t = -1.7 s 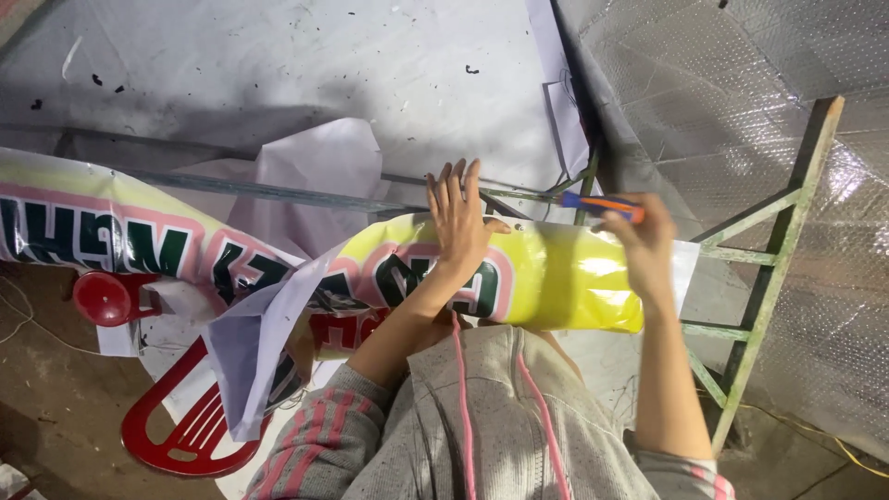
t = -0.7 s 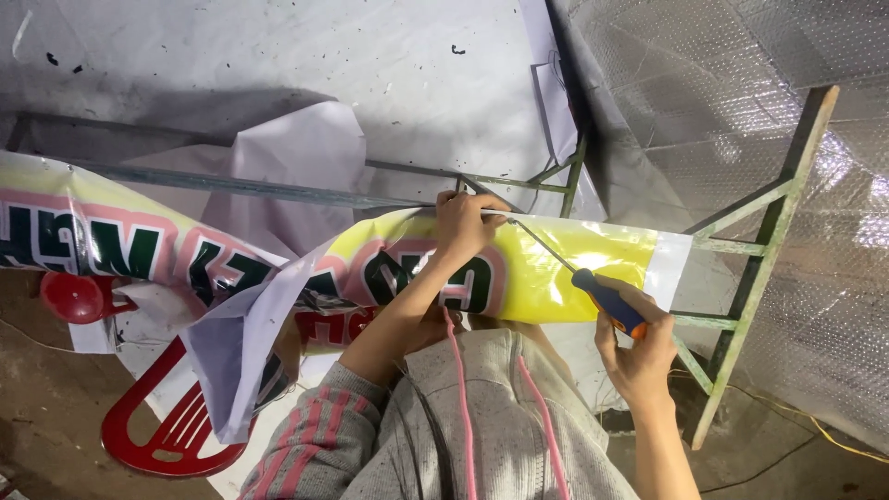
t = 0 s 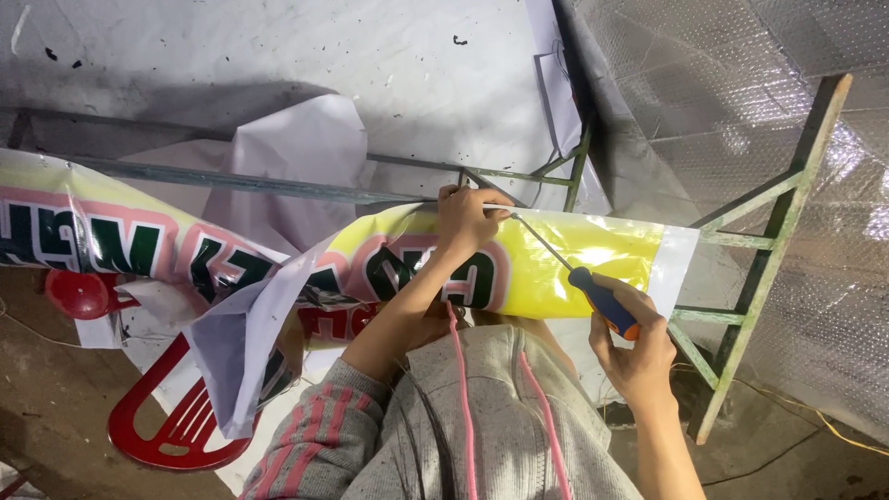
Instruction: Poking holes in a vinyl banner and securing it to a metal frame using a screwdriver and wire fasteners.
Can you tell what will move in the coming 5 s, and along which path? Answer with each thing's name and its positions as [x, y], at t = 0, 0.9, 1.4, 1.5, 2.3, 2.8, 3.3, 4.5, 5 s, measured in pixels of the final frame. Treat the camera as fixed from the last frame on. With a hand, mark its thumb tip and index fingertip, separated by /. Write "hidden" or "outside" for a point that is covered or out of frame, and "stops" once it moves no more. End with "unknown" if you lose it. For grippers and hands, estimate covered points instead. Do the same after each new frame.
blue and orange screwdriver: [582, 279] [567, 265] [562, 264] [563, 265] [558, 251] [560, 244] [557, 243] [575, 269] [576, 259]
yellow printed vinyl banner: [326, 268] [328, 268] [331, 266] [334, 268] [325, 270] [333, 271] [323, 267] [313, 290] [321, 285]
left hand: [510, 210]/[511, 208] [509, 214]/[520, 205] [541, 234]/[540, 240] [538, 231]/[537, 238] [524, 230]/[543, 232] [527, 226]/[538, 224] [524, 233]/[541, 225] [523, 229]/[537, 235] [533, 225]/[551, 225]
right hand: [595, 305]/[621, 287] [567, 285]/[581, 262] [552, 271]/[570, 248] [547, 273]/[568, 238] [578, 283]/[544, 273] [553, 269]/[583, 239] [535, 263]/[559, 240] [579, 280]/[566, 270] [556, 285]/[544, 248]

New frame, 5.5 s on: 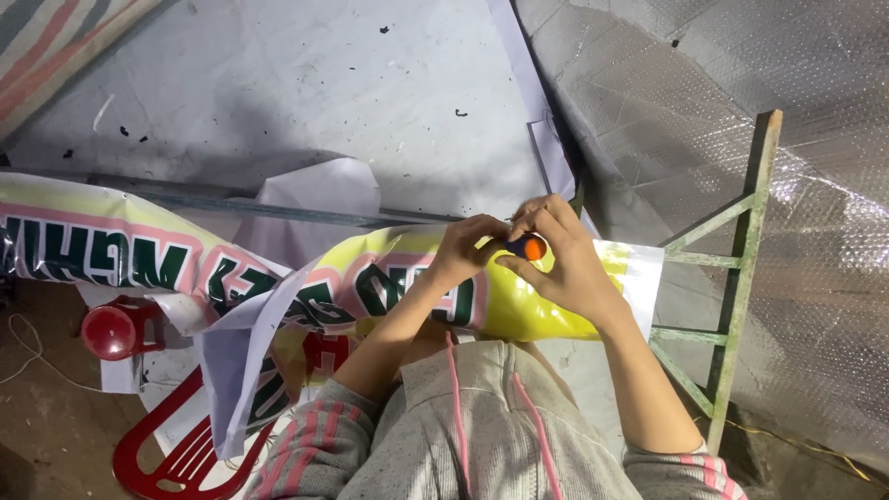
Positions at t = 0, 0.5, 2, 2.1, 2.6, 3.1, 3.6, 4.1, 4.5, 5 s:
blue and orange screwdriver: [522, 246] [524, 248] [529, 251] [516, 248] [510, 242] [510, 244] [522, 242] [534, 241] [544, 240] [684, 284]
left hand: [508, 238]/[509, 237] [503, 239]/[512, 239] [508, 244]/[510, 241] [504, 240]/[507, 239] [500, 235]/[500, 246] [498, 233]/[507, 241] [495, 241]/[507, 252] [501, 246]/[519, 252] [508, 244]/[528, 246] [498, 244]/[494, 223]
right hand: [500, 261]/[510, 232] [526, 268]/[522, 238] [500, 253]/[506, 237] [501, 261]/[493, 241] [492, 256]/[505, 246] [490, 252]/[503, 251] [509, 265]/[498, 253] [498, 273]/[499, 250] [517, 247]/[536, 235] [653, 243]/[647, 267]

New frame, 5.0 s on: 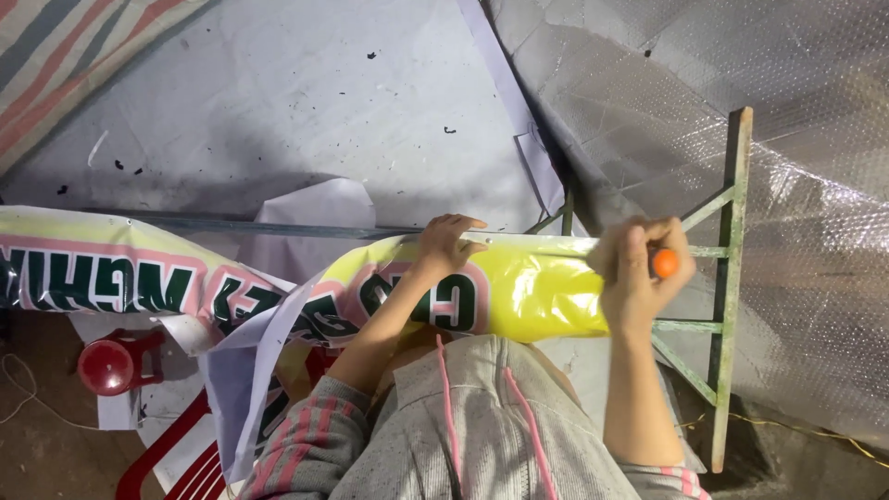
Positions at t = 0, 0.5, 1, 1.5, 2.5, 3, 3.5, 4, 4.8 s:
blue and orange screwdriver: [656, 261] [679, 277] [679, 277] [680, 290] [550, 285] [538, 278] [553, 275] [553, 290] [547, 292]
yellow printed vinyl banner: [299, 299] [313, 298] [344, 302] [333, 316] [315, 290] [300, 296] [284, 300] [280, 291] [274, 295]
left hand: [487, 247]/[483, 228] [492, 245]/[485, 238] [494, 249]/[485, 244] [415, 246]/[420, 231] [311, 279]/[314, 245] [293, 271]/[308, 262] [198, 289]/[202, 278] [183, 229]/[180, 224] [187, 233]/[187, 226]
right hand: [623, 224]/[621, 249] [656, 276]/[670, 289] [662, 275]/[668, 290] [649, 261]/[654, 245] [488, 256]/[514, 219] [490, 235]/[528, 223] [507, 249]/[533, 238] [513, 253]/[529, 244] [510, 261]/[528, 254]

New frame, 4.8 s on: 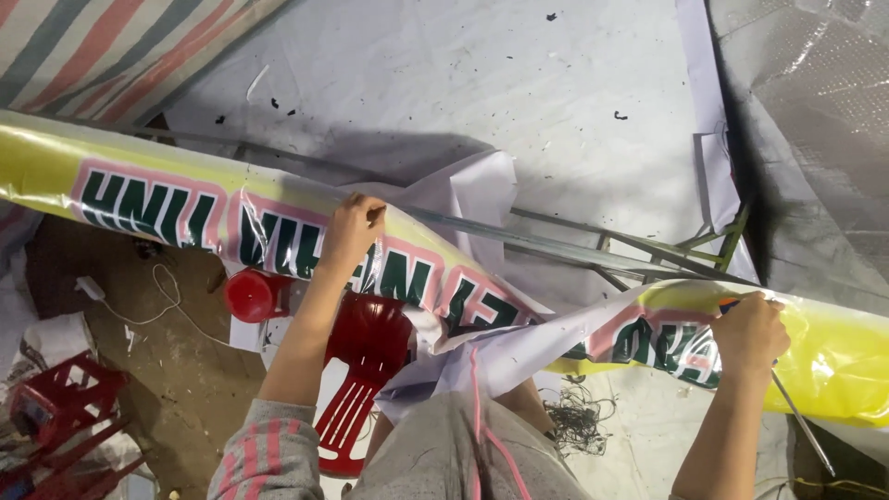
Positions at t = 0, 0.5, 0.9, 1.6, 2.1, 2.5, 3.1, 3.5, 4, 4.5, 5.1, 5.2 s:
blue and orange screwdriver: [768, 367] [774, 382] [695, 308] [430, 280] [388, 255] [390, 251] [398, 258] [401, 257] [394, 255] [380, 243] [392, 203] [395, 203]
yellow printed vinyl banner: [451, 299] [464, 298] [459, 301] [414, 273] [394, 245] [387, 244] [381, 254] [382, 254] [381, 255] [376, 248] [382, 256] [383, 257]
left hand: [380, 216]/[380, 209] [388, 220]/[387, 209] [390, 223]/[381, 208] [387, 210]/[377, 201] [400, 207]/[400, 183] [403, 211]/[409, 189] [415, 213]/[421, 174] [416, 214]/[419, 172] [413, 214]/[420, 175] [411, 211]/[420, 186] [419, 206]/[410, 208] [422, 208]/[412, 205]
right hand: [719, 316]/[745, 314] [722, 322]/[745, 321] [661, 304]/[696, 270] [434, 327]/[426, 284] [382, 303]/[385, 265] [376, 280]/[388, 260] [395, 271]/[408, 263] [397, 263]/[414, 269] [392, 262]/[408, 272] [367, 253]/[386, 250] [375, 198]/[403, 181] [381, 193]/[421, 182]

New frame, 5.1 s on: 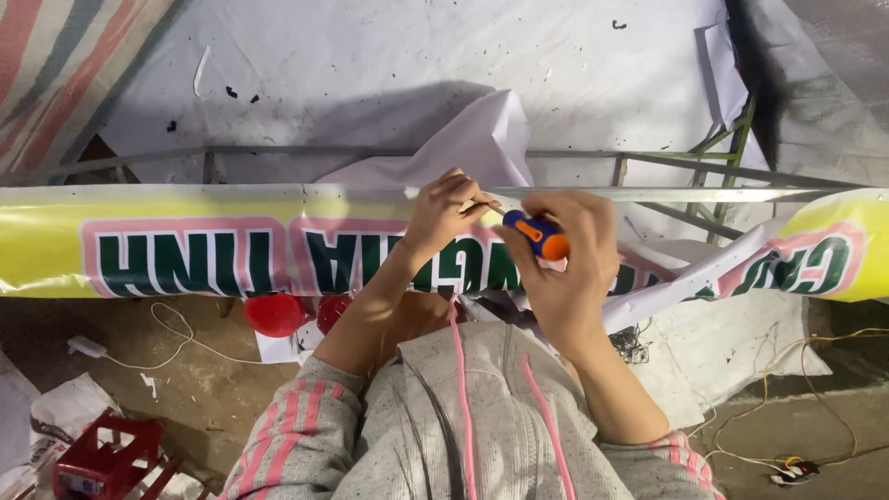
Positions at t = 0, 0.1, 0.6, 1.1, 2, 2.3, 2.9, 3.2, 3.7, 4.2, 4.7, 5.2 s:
blue and orange screwdriver: [524, 226] [528, 226] [521, 211] [544, 220] [547, 200] [527, 229] [530, 217] [521, 215] [520, 224] [549, 240] [779, 281] [690, 332]
yellow printed vinyl banner: [465, 261] [466, 262] [473, 261] [478, 273] [481, 265] [479, 263] [471, 259] [468, 260] [470, 258] [469, 255] [490, 260] [548, 265]
left hand: [493, 197]/[485, 202] [496, 199]/[487, 198] [494, 195]/[492, 197] [487, 212]/[492, 190] [495, 202]/[499, 183] [493, 199]/[489, 182] [489, 193]/[491, 191] [492, 195]/[487, 189] [492, 194]/[489, 190] [487, 189]/[475, 181] [479, 181]/[467, 186] [584, 232]/[584, 203]
right hand: [498, 223]/[534, 198] [505, 216]/[559, 196] [495, 238]/[531, 174] [546, 219]/[567, 187] [562, 199]/[563, 161] [508, 237]/[525, 196] [514, 231]/[539, 211] [536, 220]/[527, 215] [520, 236]/[527, 203] [567, 236]/[543, 255] [758, 253]/[765, 260] [676, 284]/[678, 306]

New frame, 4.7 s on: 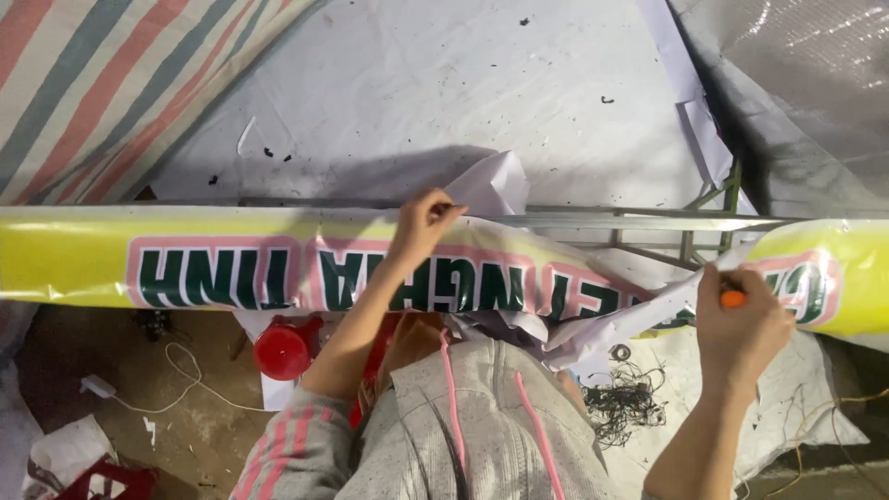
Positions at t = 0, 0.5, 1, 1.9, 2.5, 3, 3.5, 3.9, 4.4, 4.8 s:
blue and orange screwdriver: [731, 297] [670, 362] [692, 354] [701, 311] [705, 315] [710, 281] [697, 248] [683, 263] [676, 248] [665, 245]
yellow printed vinyl banner: [472, 281] [529, 292] [543, 296] [461, 315] [457, 319] [480, 288] [490, 277] [477, 289] [458, 317] [456, 278]
left hand: [462, 209]/[453, 214] [560, 260]/[560, 233] [505, 277]/[499, 276] [113, 413]/[98, 378] [400, 416]/[395, 398] [237, 318]/[235, 302] [237, 280]/[222, 292] [244, 309]/[236, 306] [222, 347]/[218, 364] [258, 219]/[230, 218]
right hand: [709, 272]/[717, 279] [652, 314]/[658, 336] [664, 314]/[673, 331] [702, 265]/[693, 270] [714, 265]/[715, 280] [721, 237]/[713, 239] [684, 239]/[692, 214] [667, 247]/[692, 211] [653, 242]/[661, 232] [649, 234]/[660, 227]

